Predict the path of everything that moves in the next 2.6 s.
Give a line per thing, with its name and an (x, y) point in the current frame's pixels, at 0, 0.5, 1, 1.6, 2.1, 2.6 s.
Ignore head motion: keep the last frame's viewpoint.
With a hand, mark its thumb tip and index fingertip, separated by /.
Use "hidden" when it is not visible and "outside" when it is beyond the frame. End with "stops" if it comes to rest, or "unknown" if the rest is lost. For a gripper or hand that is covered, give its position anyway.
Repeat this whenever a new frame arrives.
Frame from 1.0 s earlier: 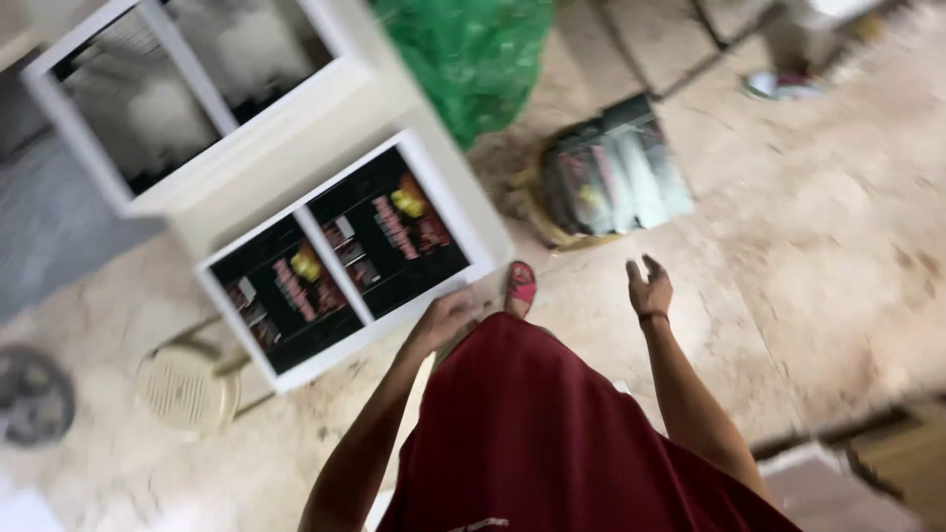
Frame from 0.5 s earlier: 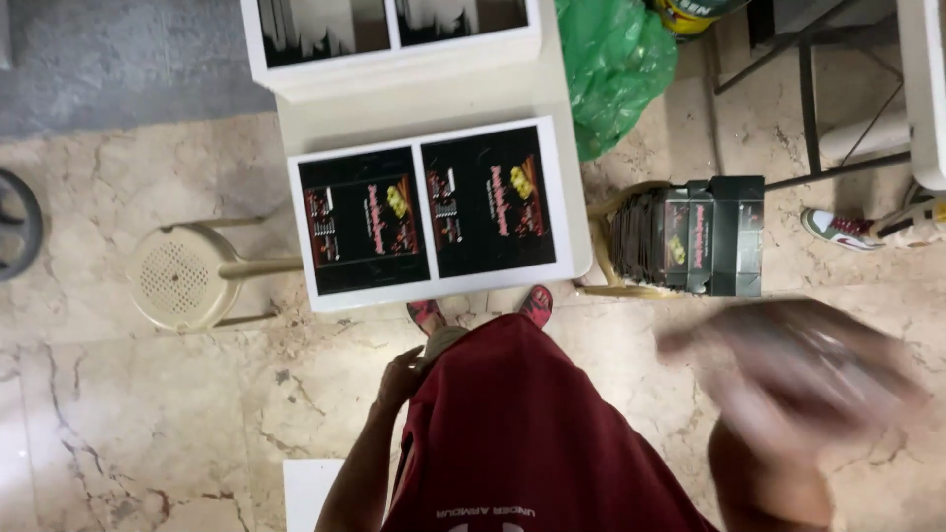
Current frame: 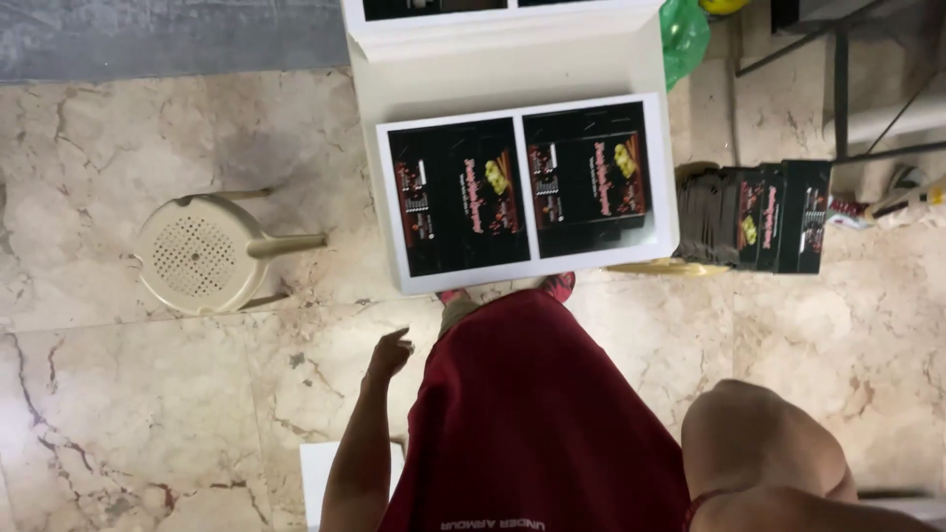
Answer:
stack of black printed sheets with white borders: (526, 194) (526, 194) (526, 194) (518, 179) stops
left hand: (411, 344)/(408, 321) (381, 335)/(386, 314) (412, 327)/(412, 309) (404, 242)/(378, 234) (425, 244)/(402, 229) (440, 254)/(414, 232)
right hand: (698, 398)/(683, 371) (595, 348)/(594, 330) (460, 254)/(433, 225) (644, 215)/(662, 201) (637, 221)/(659, 213) (650, 217)/(658, 214)

